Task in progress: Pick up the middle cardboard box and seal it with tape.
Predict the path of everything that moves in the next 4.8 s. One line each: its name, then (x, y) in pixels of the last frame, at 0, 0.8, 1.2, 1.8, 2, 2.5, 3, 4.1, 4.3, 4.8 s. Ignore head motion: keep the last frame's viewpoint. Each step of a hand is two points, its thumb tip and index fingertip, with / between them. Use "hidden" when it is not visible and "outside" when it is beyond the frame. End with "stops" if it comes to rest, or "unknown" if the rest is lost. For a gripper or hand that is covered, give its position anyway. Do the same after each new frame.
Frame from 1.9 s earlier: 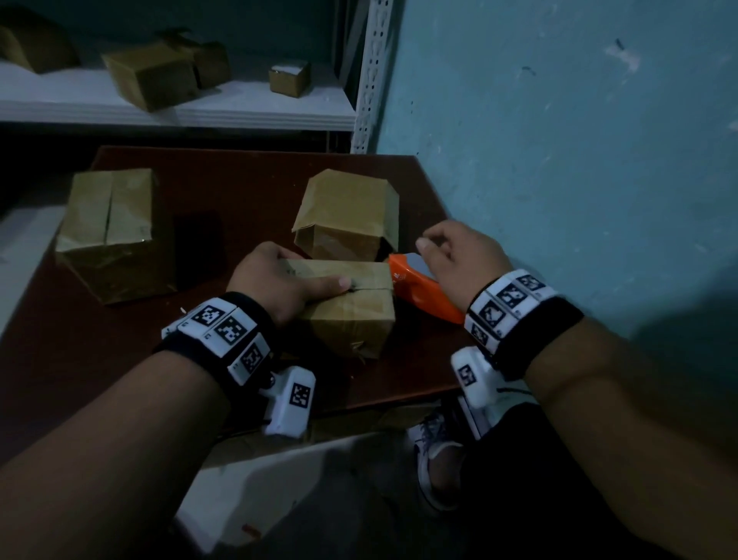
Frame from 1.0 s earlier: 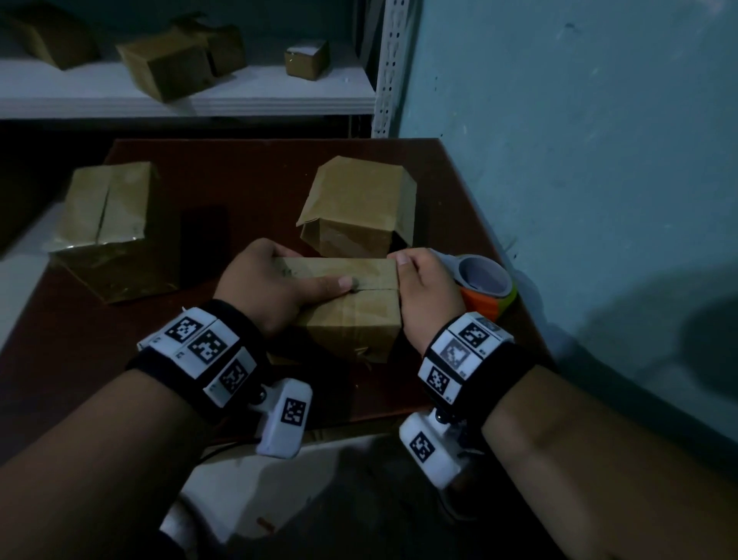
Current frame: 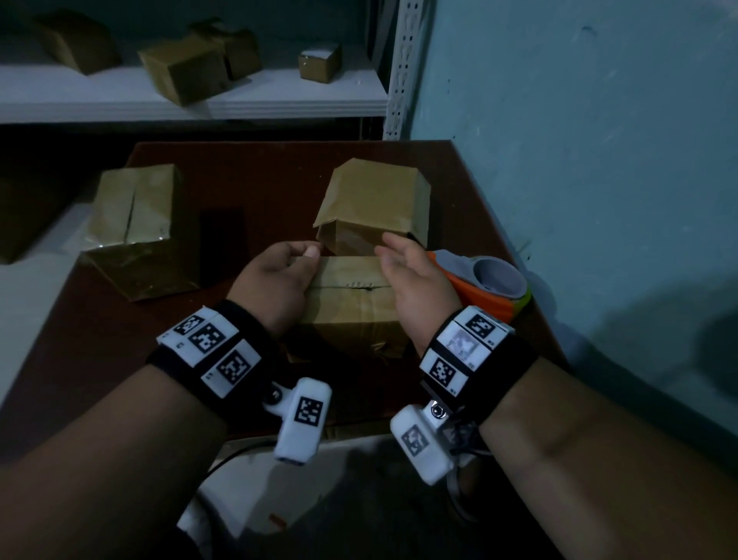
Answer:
small cardboard box with printed text: (351, 303) (330, 289) (339, 279) (329, 282) (324, 279) (328, 276) (350, 272) stops
orange tape dispenser: (480, 284) (480, 284) (480, 284) (449, 281) (451, 278) (394, 283) (374, 299) (478, 296) (493, 303) (496, 311)
left hand: (313, 243)/(321, 246) (281, 240)/(256, 236) (311, 260)/(288, 224) (305, 263)/(277, 230) (299, 261)/(273, 231) (305, 243)/(309, 236) (337, 280)/(328, 284) (345, 292)/(333, 298) (348, 304)/(338, 310) (344, 313)/(334, 319)
right hand: (382, 249)/(378, 231) (364, 273)/(381, 252) (411, 230)/(417, 246) (438, 294)/(466, 256) (447, 282)/(466, 249) (428, 272)/(409, 215) (409, 290)/(387, 235) (500, 293)/(471, 235) (501, 294)/(476, 244) (498, 310)/(468, 257)

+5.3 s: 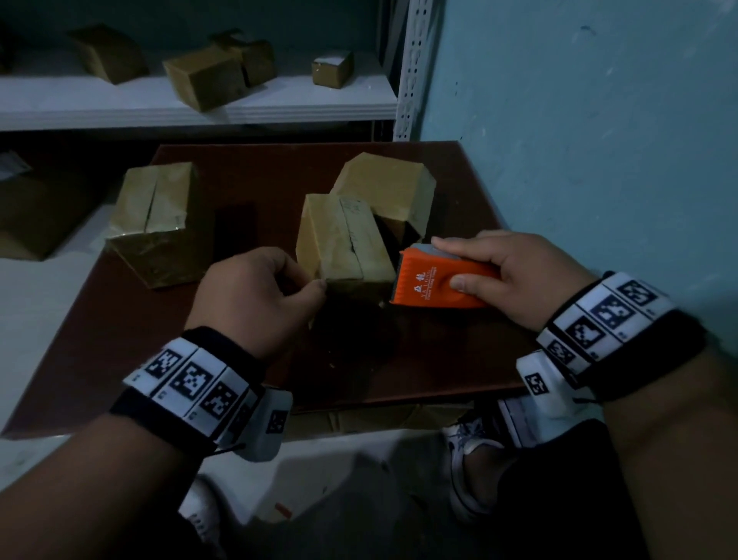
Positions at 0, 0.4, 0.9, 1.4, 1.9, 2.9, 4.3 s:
small cardboard box with printed text: (344, 254) (338, 241) (341, 231) (327, 235) (325, 234) (325, 235) (326, 242)
orange tape dispenser: (443, 278) (439, 265) (435, 252) (420, 239) (434, 227) (412, 245) (429, 248)
left hand: (327, 279)/(307, 289) (347, 269)/(304, 218) (387, 284)/(348, 249) (366, 274)/(328, 261) (382, 273)/(332, 255) (368, 260)/(321, 266) (367, 291)/(338, 247)
right hand: (453, 279)/(434, 236) (448, 266)/(433, 224) (444, 264)/(427, 225) (433, 259)/(413, 223) (446, 245)/(430, 209) (415, 260)/(421, 228) (368, 244)/(362, 273)

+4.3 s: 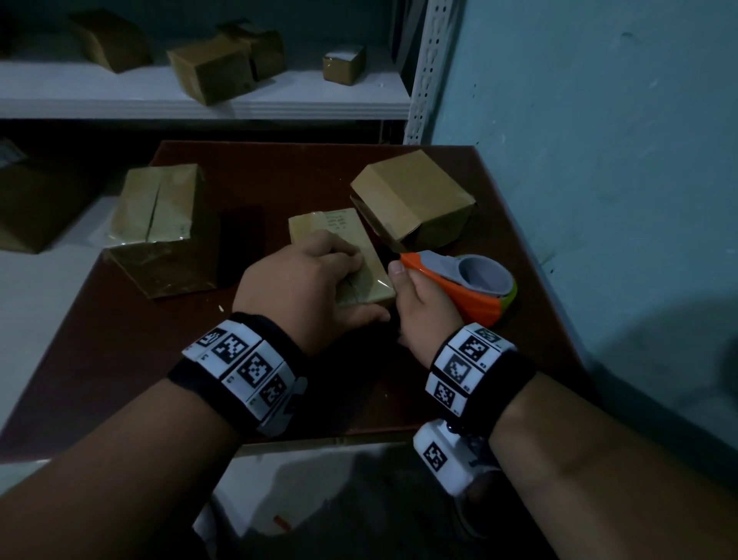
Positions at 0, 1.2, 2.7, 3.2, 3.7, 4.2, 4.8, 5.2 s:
small cardboard box with printed text: (344, 259) (342, 262) (324, 268) (339, 265) (341, 254) (349, 258) (344, 261) (344, 260)
orange tape dispenser: (466, 284) (466, 284) (466, 284) (466, 284) (466, 284) (449, 291) (447, 289) (449, 265)
left hand: (386, 314)/(354, 262) (367, 319)/(285, 212) (323, 311)/(307, 220) (328, 296)/(324, 265) (349, 303)/(337, 248) (346, 304)/(341, 223) (342, 311)/(346, 247) (351, 297)/(346, 242)
right hand: (387, 261)/(378, 291) (361, 259)/(363, 238) (392, 225)/(367, 252) (362, 284)/(397, 234) (376, 271)/(395, 281) (426, 298)/(453, 256) (441, 295)/(457, 248) (448, 271)/(460, 225)

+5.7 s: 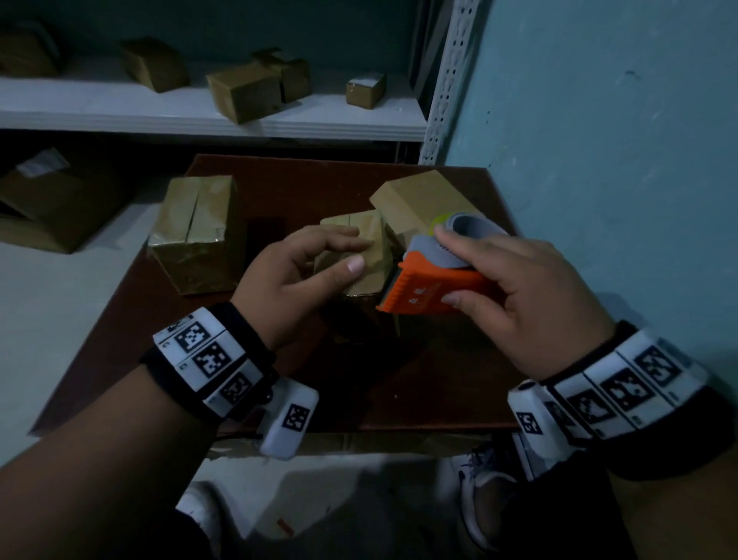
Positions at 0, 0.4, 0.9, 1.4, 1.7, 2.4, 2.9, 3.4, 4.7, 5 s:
small cardboard box with printed text: (360, 268) (347, 272) (347, 272) (347, 272) (347, 272) (347, 272) (368, 259) (385, 262) (389, 266) (390, 266)
orange tape dispenser: (438, 271) (414, 289) (409, 299) (432, 282) (434, 286) (432, 275) (455, 277) (483, 283) (468, 293) (470, 302)
left hand: (359, 264)/(366, 247) (357, 281)/(357, 282) (355, 273)/(342, 286) (306, 293)/(302, 303) (290, 309)/(283, 318) (296, 295)/(284, 300) (392, 305)/(381, 231) (417, 300)/(400, 248) (409, 272)/(405, 253) (431, 298)/(406, 249)
right hand: (449, 293)/(444, 226) (427, 310)/(419, 244) (410, 312)/(410, 246) (430, 303)/(427, 235) (432, 302)/(435, 242) (425, 292)/(438, 237) (451, 291)/(454, 239) (476, 296)/(473, 251) (455, 305)/(475, 267) (468, 268)/(468, 266)

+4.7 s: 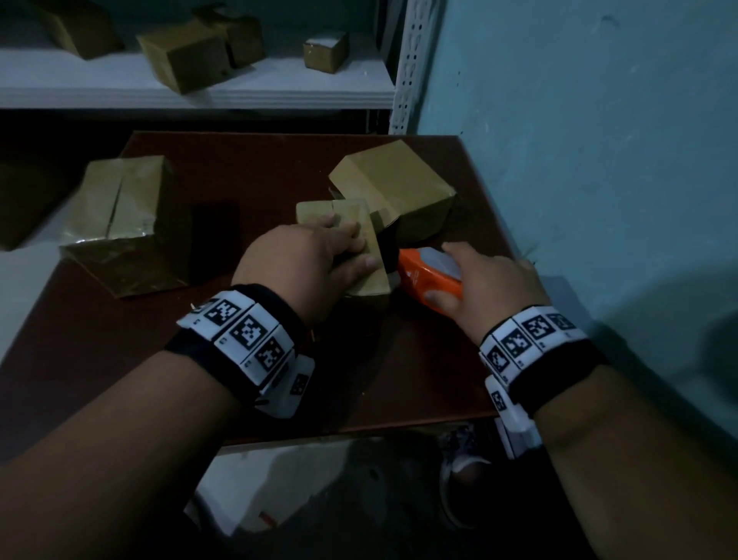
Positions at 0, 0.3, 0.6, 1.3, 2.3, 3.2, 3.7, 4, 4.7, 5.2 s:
small cardboard box with printed text: (348, 252) (344, 255) (345, 256) (343, 256) (323, 260) (337, 264) (339, 258) (340, 260) (321, 249) (309, 265)
orange tape dispenser: (436, 277) (434, 290) (454, 286) stops
left hand: (369, 259)/(365, 236) (391, 289)/(366, 232) (381, 317)/(362, 228) (382, 320)/(358, 230) (356, 322)/(294, 203) (340, 249)/(295, 206) (351, 316)/(291, 210) (352, 325)/(291, 207) (343, 263)/(272, 188) (279, 198)/(290, 232)
right hand: (424, 291)/(445, 247) (434, 251)/(435, 247) (389, 281)/(394, 303) (395, 245)/(384, 246) (365, 251)/(369, 225) (371, 250)/(377, 222) (373, 247)/(379, 221) (370, 249)/(379, 220) (348, 259)/(364, 206) (340, 333)/(307, 269)

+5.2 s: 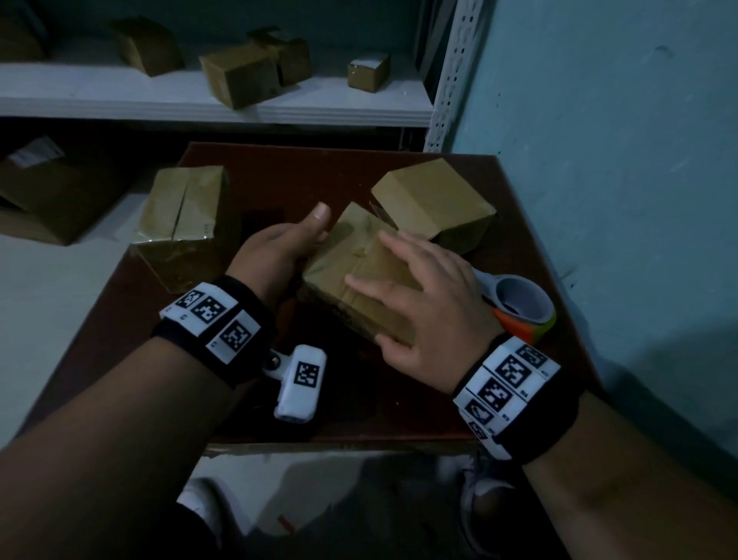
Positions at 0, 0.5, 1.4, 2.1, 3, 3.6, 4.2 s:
small cardboard box with printed text: (362, 275) (372, 284) (395, 295) (407, 296) (387, 301) stops
orange tape dispenser: (517, 305) (517, 305) (517, 305) (501, 278) hidden (290, 177) (291, 233)
left hand: (335, 211)/(336, 242) (334, 264)/(308, 200) (360, 290)/(359, 267) (372, 275)/(373, 255) (358, 181)/(364, 208) (296, 219)/(295, 248) (316, 271)/(312, 292)
right hand: (381, 342)/(354, 279) (388, 297)/(409, 225) (490, 255)/(499, 233) (491, 285)/(496, 247) (405, 115)/(438, 160) (431, 177)/(473, 191) (383, 224)/(435, 222)

